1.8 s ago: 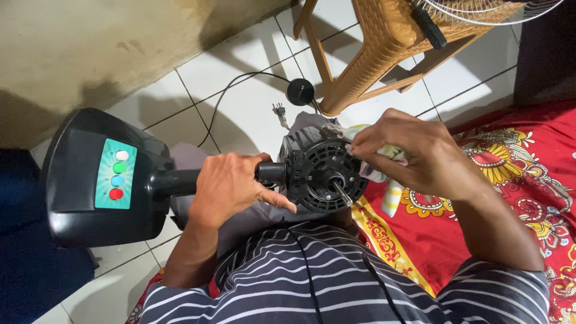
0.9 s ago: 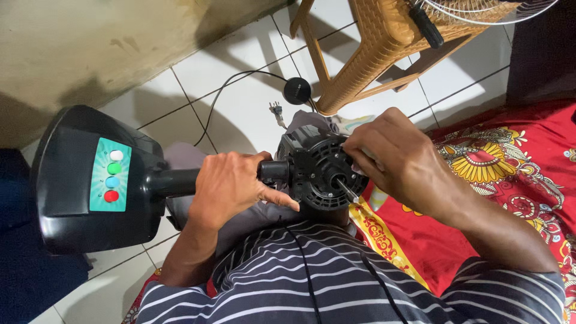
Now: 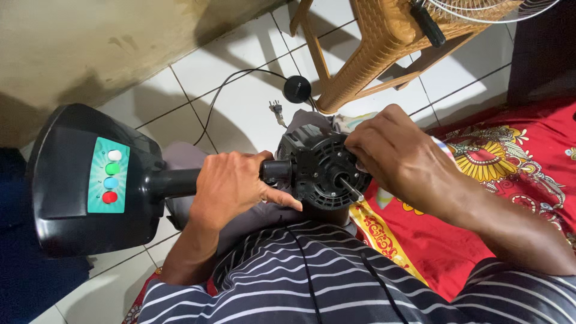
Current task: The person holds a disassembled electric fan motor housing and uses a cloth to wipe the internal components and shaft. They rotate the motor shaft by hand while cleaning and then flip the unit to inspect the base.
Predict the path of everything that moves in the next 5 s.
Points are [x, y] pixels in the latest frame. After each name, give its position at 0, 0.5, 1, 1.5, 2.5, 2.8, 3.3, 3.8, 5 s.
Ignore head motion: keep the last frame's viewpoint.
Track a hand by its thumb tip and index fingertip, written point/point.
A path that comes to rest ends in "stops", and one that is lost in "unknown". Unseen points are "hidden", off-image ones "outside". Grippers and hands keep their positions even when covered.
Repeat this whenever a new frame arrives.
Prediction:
white cloth with colorful stripes: [373, 167] [376, 155] [369, 163] [374, 158] [370, 165] [375, 156] [371, 164] [402, 164] [381, 163]
right hand: [358, 159]/[351, 143] [362, 160]/[346, 145] [353, 156]/[348, 143] [359, 151]/[353, 135] [349, 155]/[346, 142] [340, 147]/[340, 134] [344, 151]/[345, 139] [399, 157]/[404, 140] [373, 153]/[367, 136]

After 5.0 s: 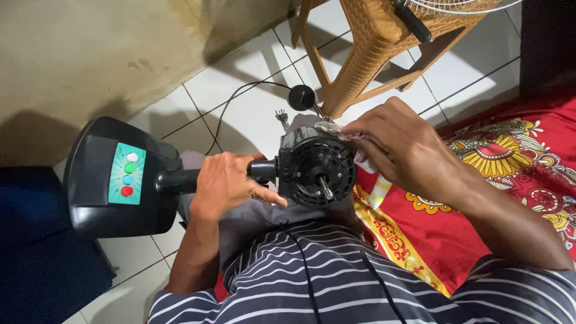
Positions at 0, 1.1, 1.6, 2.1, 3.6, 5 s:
white cloth with colorful stripes: [364, 155] [345, 159] [344, 160] [337, 128] [335, 142] [316, 119]
left hand: [284, 210]/[258, 161] [294, 205]/[266, 166] [295, 207]/[268, 154] stops
right hand: [357, 147]/[349, 130] [326, 149]/[322, 138] [320, 148]/[314, 134] [337, 160]/[314, 140] [330, 149]/[327, 139] [345, 154]/[308, 136]

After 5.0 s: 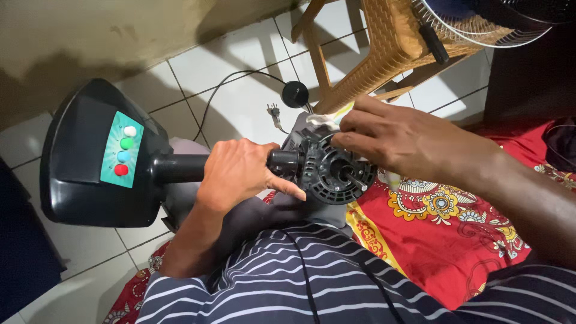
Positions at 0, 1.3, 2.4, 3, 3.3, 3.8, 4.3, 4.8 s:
white cloth with colorful stripes: [340, 118] [352, 124] [381, 116] [415, 97] [397, 134] [380, 131] [394, 123] [392, 141]
left hand: [302, 204]/[272, 150] [301, 206]/[273, 150] [299, 204]/[271, 148] [298, 205]/[270, 151] [296, 205]/[268, 148] [300, 199]/[266, 148] [297, 199]/[264, 148] [303, 178]/[260, 154]
right hand: [365, 156]/[330, 134] [357, 158]/[337, 143] [347, 158]/[333, 143] [423, 94]/[423, 80] [390, 133]/[386, 120] [370, 130]/[351, 102] [403, 96]/[402, 87] [392, 128]/[377, 115]

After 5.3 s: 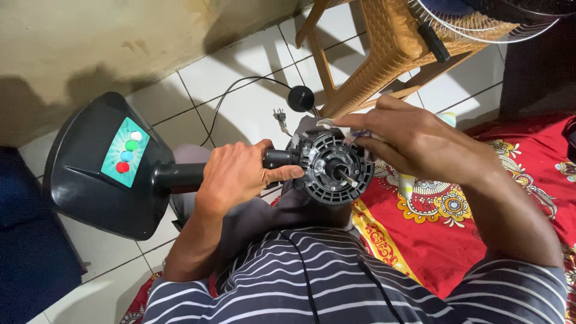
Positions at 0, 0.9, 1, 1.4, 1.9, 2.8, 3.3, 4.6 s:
white cloth with colorful stripes: [378, 144] [367, 117] [375, 106] [342, 112] [350, 120] [349, 111] [355, 108] [380, 128]
right hand: [360, 150]/[341, 122] [353, 144]/[334, 124] [383, 129]/[355, 108] [346, 141]/[341, 129] [347, 152]/[333, 134] [351, 157]/[338, 142] [347, 155]/[336, 142] [335, 150]/[340, 143]

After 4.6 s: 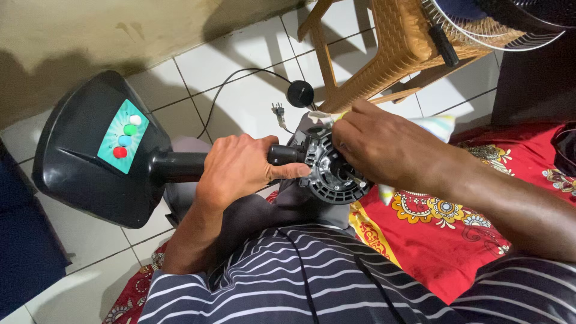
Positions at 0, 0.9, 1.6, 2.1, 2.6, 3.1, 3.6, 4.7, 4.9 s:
white cloth with colorful stripes: [387, 131] [397, 117] [370, 112] [379, 131] [366, 124] [367, 125] [360, 114] [367, 113] [391, 147]
right hand: [341, 150]/[346, 143] [355, 152]/[344, 137] [366, 164]/[338, 144] [342, 156]/[341, 139] [346, 153]/[339, 140] [342, 157]/[343, 140] [370, 164]/[338, 149] [357, 166]/[336, 147] [385, 154]/[371, 135]

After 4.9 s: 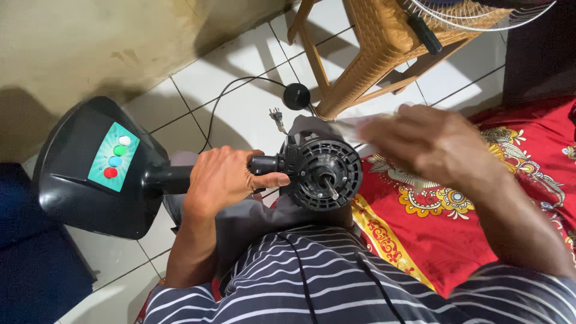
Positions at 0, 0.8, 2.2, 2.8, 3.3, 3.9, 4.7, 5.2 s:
black fan body with base and motor: [181, 179] [183, 176] [170, 175] [180, 182] [184, 183] [183, 182] [162, 189] [147, 203]
white cloth with colorful stripes: [383, 142] [400, 162] [364, 105] [389, 122] [381, 146] [392, 163] [374, 168] [348, 154]
left hand: [290, 183]/[262, 157] [289, 177]/[263, 161] [279, 148]/[244, 127] [293, 181]/[258, 168] [289, 168]/[261, 165] [290, 171]/[264, 164] [265, 183]/[225, 183] [232, 165]/[212, 193]
right hand: [378, 149]/[361, 131] [393, 146]/[389, 134] [361, 111]/[357, 99] [325, 161]/[313, 147] [379, 149]/[375, 135] [349, 211]/[337, 198] [386, 157]/[374, 147] [375, 126]/[370, 122]

